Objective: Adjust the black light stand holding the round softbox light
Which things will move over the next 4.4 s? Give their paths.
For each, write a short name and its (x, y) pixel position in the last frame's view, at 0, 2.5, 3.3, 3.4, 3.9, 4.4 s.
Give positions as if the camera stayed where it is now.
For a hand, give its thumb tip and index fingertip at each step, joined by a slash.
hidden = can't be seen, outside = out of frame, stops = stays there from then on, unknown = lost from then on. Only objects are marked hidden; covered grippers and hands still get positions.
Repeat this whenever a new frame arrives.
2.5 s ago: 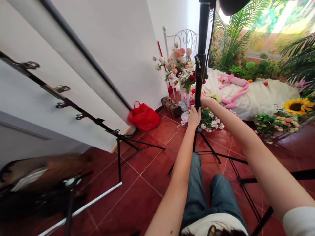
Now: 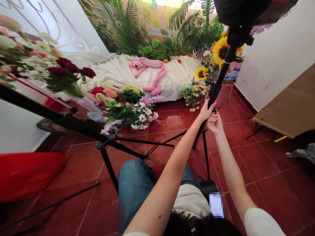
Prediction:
black light stand with studio light head: (215, 92) (218, 85) (219, 85) stops

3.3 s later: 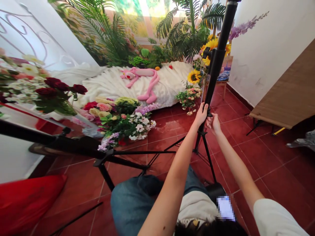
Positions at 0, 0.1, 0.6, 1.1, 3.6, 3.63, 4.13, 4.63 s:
black light stand with round reflector lamp: (54, 142) (54, 142) (54, 142) (54, 142) outside outside outside outside
black light stand with studio light head: (211, 88) (211, 89) (211, 89) (211, 90) (169, 136) stops
left hand: (207, 104)/(208, 103) (207, 104)/(208, 104) (207, 105)/(208, 105) (207, 106)/(208, 105) outside/(38, 131) outside/(38, 132) outside/(39, 133) outside/(38, 135)
right hand: (213, 110)/(210, 120) (214, 111)/(210, 120) (210, 116)/(214, 121) (207, 116)/(213, 118) (155, 116)/(160, 124) (143, 117)/(149, 125) (57, 128)/(65, 135) (59, 128)/(57, 132)

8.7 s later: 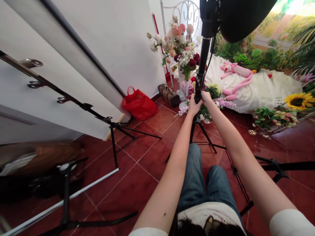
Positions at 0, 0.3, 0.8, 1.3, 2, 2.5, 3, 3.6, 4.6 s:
black light stand with round reflector lamp: (199, 84) (199, 86) (202, 85) (213, 100) stops
black light stand with studio light head: (298, 167) (298, 167) (298, 167) (298, 167) outside outside outside outside outside
left hand: (205, 98)/(198, 98) (206, 98)/(198, 98) (204, 98)/(198, 97) (247, 128)/(246, 130) outside outside outside outside outside
right hand: (197, 88)/(199, 91) (214, 111)/(211, 109) (282, 179)/(277, 172) outside/(313, 185) outside outside outside outside outside

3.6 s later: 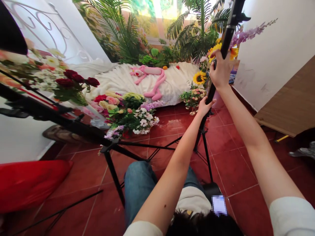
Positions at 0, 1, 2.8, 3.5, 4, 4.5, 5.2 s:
black light stand with studio light head: (212, 90) (210, 95) (210, 96) (210, 96) (210, 96) (211, 96) (176, 132)
left hand: (217, 100)/(212, 101) (216, 102)/(213, 100) (217, 101)/(211, 103) (216, 102)/(212, 103) (216, 102)/(212, 103) (214, 105)/(211, 104) (100, 123)/(101, 125)
right hand: (210, 57)/(209, 56) (211, 108)/(213, 105) (212, 108)/(209, 116) (209, 116)/(212, 118) (208, 115)/(211, 113) (205, 112)/(210, 116) (207, 111)/(210, 117)

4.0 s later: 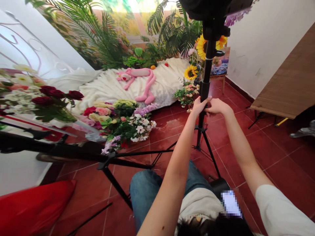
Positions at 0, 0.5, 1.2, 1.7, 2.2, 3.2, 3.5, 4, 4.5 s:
black light stand with round reflector lamp: (57, 147) (57, 147) (57, 147) (4, 155) outside outside outside outside outside
black light stand with studio light head: (204, 92) (205, 92) (177, 135) stops
left hand: (212, 97)/(208, 99) (210, 100)/(207, 99) (87, 141)/(90, 143) unknown
right hand: (205, 112)/(208, 109) (201, 109)/(207, 114) (204, 108)/(208, 113) (201, 111)/(203, 117) (105, 134)/(120, 140) unknown

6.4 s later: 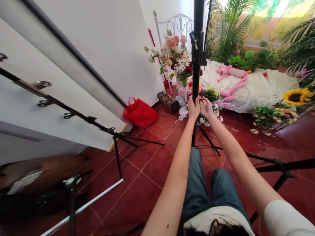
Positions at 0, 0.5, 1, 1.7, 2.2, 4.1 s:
black light stand with round reflector lamp: (196, 79) (196, 80) (196, 82) (195, 90) stops
black light stand with studio light head: (300, 165) (300, 165) (300, 165) (300, 165) outside outside
left hand: (198, 97)/(198, 97) (198, 97)/(197, 97) (200, 98)/(197, 96) (214, 121)/(209, 116) outside outside
right hand: (202, 96)/(200, 98) (198, 94)/(202, 97) (198, 97)/(202, 97) (296, 159)/(289, 152) outside outside

